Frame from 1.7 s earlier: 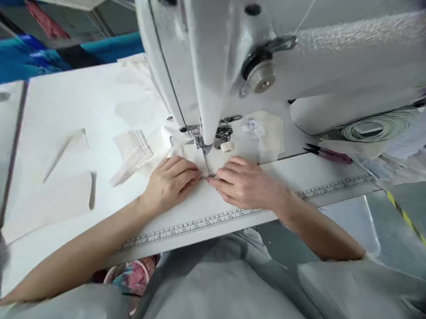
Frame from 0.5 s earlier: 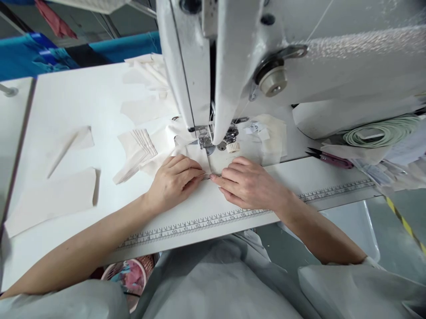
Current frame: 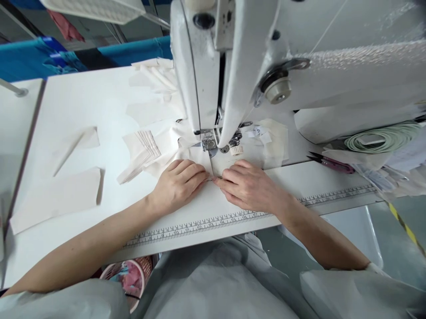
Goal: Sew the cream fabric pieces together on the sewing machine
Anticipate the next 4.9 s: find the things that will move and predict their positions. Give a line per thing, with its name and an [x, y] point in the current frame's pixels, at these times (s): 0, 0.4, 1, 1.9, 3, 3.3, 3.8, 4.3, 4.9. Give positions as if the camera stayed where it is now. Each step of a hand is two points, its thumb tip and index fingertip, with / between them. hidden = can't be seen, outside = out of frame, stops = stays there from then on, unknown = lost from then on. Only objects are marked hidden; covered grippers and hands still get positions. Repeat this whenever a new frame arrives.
cream fabric piece with stitched seam: [188, 152] [189, 152] [187, 153] [183, 153] [184, 146] [180, 143] [177, 139] [178, 134] [180, 135]
left hand: [205, 178]/[209, 176] [205, 178]/[210, 177] [204, 179]/[210, 179] [204, 181]/[209, 179] [204, 175]/[206, 173] [202, 170]/[207, 166] [202, 163]/[205, 159] [194, 154]/[201, 154] [199, 159]/[203, 160]
right hand: [224, 185]/[214, 180] [223, 186]/[215, 182] [224, 186]/[213, 182] [223, 187]/[212, 183] [219, 182]/[208, 177] [218, 177]/[208, 170] [218, 169]/[207, 160] [222, 169]/[209, 162] [222, 168]/[210, 162]

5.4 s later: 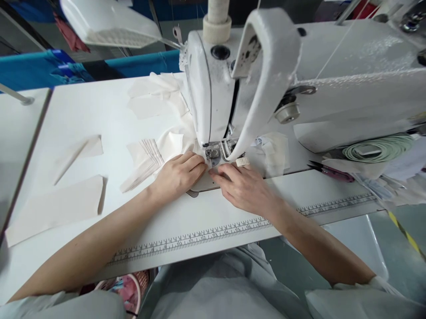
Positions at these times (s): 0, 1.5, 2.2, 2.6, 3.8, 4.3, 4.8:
left hand: [202, 168]/[206, 169] [205, 168]/[207, 167] [204, 170]/[208, 169] [204, 171]/[208, 171] [207, 183]/[210, 173] [204, 175]/[208, 165] [202, 170]/[207, 160]
right hand: [225, 181]/[212, 175] [221, 179]/[213, 170] [221, 180]/[218, 177] [224, 179]/[216, 171] [220, 178]/[211, 166] [219, 174]/[211, 161] [230, 152]/[229, 158]

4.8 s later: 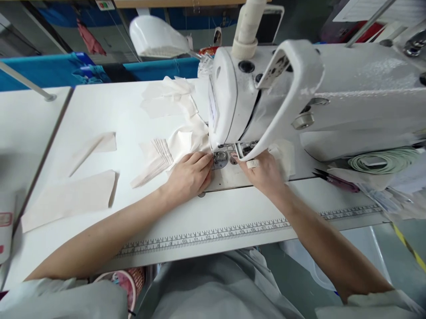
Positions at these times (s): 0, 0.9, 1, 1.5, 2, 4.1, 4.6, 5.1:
flat cream fabric panel: hidden hidden hidden [135, 182] [211, 189] hidden [203, 203] [194, 211]
flat cream fabric panel: hidden hidden hidden hidden [194, 206] hidden [149, 228] [131, 247]
left hand: [211, 171]/[215, 162] [167, 143]/[170, 143] [155, 156]/[153, 158] [150, 161]/[150, 166] [209, 227]/[212, 209] unknown
right hand: [238, 156]/[236, 161] [235, 167]/[236, 170] [234, 168]/[236, 170] [236, 168]/[237, 172] [228, 180]/[223, 180] unknown

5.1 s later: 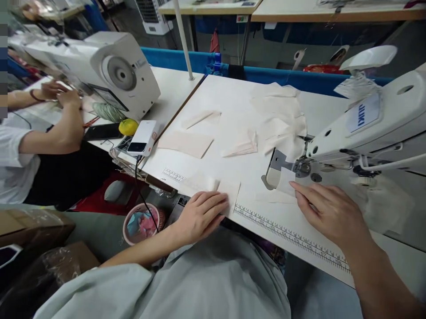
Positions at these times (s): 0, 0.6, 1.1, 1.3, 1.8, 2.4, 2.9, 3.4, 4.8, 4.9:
flat cream fabric panel: [278, 190] [277, 190] [283, 189] [302, 188] stops
flat cream fabric panel: [210, 188] [212, 180] [213, 183] [213, 191] [247, 202] [257, 188] [235, 174] [230, 175] [223, 191] [224, 190]
left hand: [223, 216]/[231, 204] [230, 206]/[237, 190] [223, 214]/[233, 200] [219, 213]/[230, 213] [267, 191]/[260, 198] [279, 177]/[272, 181] [254, 155]/[251, 158] [248, 162]/[248, 165] [219, 203]/[233, 194] [219, 200]/[234, 190]
right hand: [298, 194]/[287, 184] [297, 194]/[285, 184] [298, 196]/[285, 187] [276, 221]/[263, 218] [276, 222]/[262, 218] [292, 208]/[280, 205] [266, 184]/[255, 180] [264, 183]/[257, 183] [267, 189]/[256, 185] [272, 187]/[262, 183]

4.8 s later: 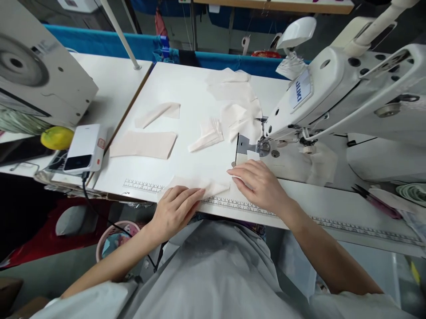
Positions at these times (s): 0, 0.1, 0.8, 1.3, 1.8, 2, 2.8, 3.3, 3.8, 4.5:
flat cream fabric panel: [252, 158] [252, 158] [249, 179] [249, 178] [261, 169] [261, 169] [265, 190] [260, 194] [262, 196] [259, 194]
flat cream fabric panel: [198, 187] [199, 186] [194, 174] stops
left hand: [196, 201]/[207, 189] [196, 198]/[207, 184] [202, 192]/[211, 183] [220, 188]/[231, 178] [268, 212]/[268, 186] [266, 212]/[266, 187] [262, 240]/[268, 211] [255, 241]/[261, 214] [258, 248]/[267, 223] [262, 241]/[265, 215]
right hand: [237, 175]/[227, 174] [241, 172]/[232, 170] [258, 177]/[252, 163] [262, 177]/[256, 164] [268, 174]/[254, 157] [266, 173]/[256, 156] [280, 185]/[266, 174] [269, 200]/[259, 181] [280, 201]/[268, 182] [272, 199]/[264, 176]

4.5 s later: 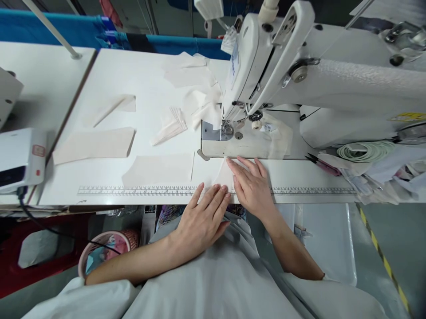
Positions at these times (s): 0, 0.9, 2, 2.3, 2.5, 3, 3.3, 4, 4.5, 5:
flat cream fabric panel: [220, 175] [221, 176] [213, 160] [213, 165] [213, 166] [200, 159] stops
flat cream fabric panel: [160, 169] [160, 169] [160, 169] [160, 173] [159, 172] [150, 172] [149, 171] [144, 171] [139, 173] [132, 173]
left hand: [230, 219]/[231, 195] [229, 220]/[235, 193] [219, 200]/[215, 176] [184, 199]/[178, 177] [180, 199]/[176, 177] [175, 201]/[174, 182] [179, 201]/[180, 180] [159, 204]/[155, 182] [140, 204]/[133, 184] [126, 207]/[120, 188]
right hand: [237, 179]/[226, 158] [233, 181]/[223, 170] [231, 165]/[224, 153] [231, 164]/[223, 154] [232, 164]/[223, 155] [203, 176]/[186, 166] [195, 173]/[178, 160] [174, 172]/[152, 162] [137, 179]/[127, 168] [141, 173]/[122, 168]

